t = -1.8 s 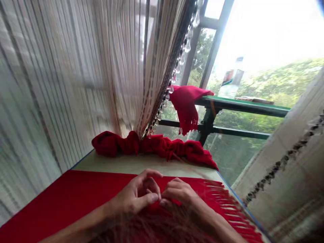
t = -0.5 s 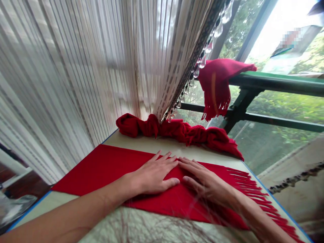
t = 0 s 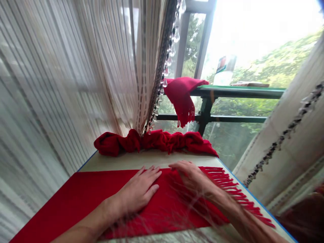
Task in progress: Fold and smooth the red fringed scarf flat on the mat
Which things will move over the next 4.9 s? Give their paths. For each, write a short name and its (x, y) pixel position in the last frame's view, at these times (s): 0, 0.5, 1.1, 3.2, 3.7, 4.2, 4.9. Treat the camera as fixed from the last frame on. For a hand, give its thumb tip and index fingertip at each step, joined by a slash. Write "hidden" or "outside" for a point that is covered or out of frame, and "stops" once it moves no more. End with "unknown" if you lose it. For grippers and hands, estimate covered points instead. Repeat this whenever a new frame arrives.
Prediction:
red fringed scarf: (147, 201) (157, 190) (159, 191) (155, 192) stops
left hand: (158, 187)/(163, 173) (155, 187)/(162, 173) (157, 186)/(163, 173) (160, 197)/(164, 176) stops
right hand: (178, 172)/(167, 170) (177, 174)/(172, 175) (176, 169)/(184, 180) unknown

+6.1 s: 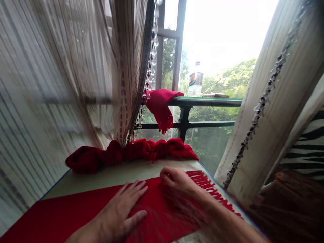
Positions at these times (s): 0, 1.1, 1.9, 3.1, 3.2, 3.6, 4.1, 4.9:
right hand: (164, 176)/(161, 181) (164, 176)/(161, 181) (165, 176)/(162, 181) (160, 183)/(154, 186) (164, 178)/(160, 182) (155, 187)/(152, 188) (176, 171)/(178, 175) (177, 171)/(180, 170)

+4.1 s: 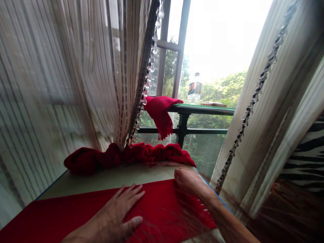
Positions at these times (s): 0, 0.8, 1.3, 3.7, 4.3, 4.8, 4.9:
right hand: (173, 177)/(174, 181) (174, 177)/(177, 176) (161, 184)/(163, 185) unknown

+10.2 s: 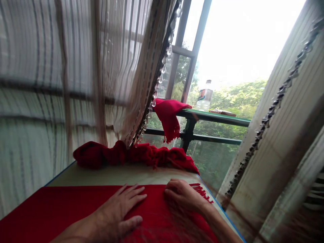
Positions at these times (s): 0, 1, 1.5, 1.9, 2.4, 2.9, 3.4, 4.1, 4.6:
left hand: (139, 221)/(148, 196) (139, 221)/(148, 197) (139, 223)/(148, 197) (139, 224)/(148, 198) (139, 222)/(148, 197) (139, 223)/(147, 197) (137, 223)/(147, 197) (140, 227)/(148, 198) (138, 230)/(149, 198)
right hand: (167, 191)/(168, 198) (167, 192)/(168, 198) (164, 203)/(164, 209) unknown

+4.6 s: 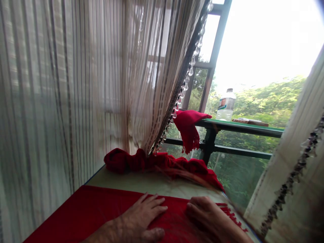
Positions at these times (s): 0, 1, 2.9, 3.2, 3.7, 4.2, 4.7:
left hand: (163, 240)/(171, 209) outside/(174, 213) outside outside outside/(203, 242) outside/(220, 237) (215, 207)/(214, 196)
right hand: (186, 204)/(196, 215) (187, 205)/(197, 216) (190, 203)/(198, 215) (191, 201)/(197, 212) (202, 183)/(203, 188) (209, 178)/(208, 177) (210, 176)/(209, 174)

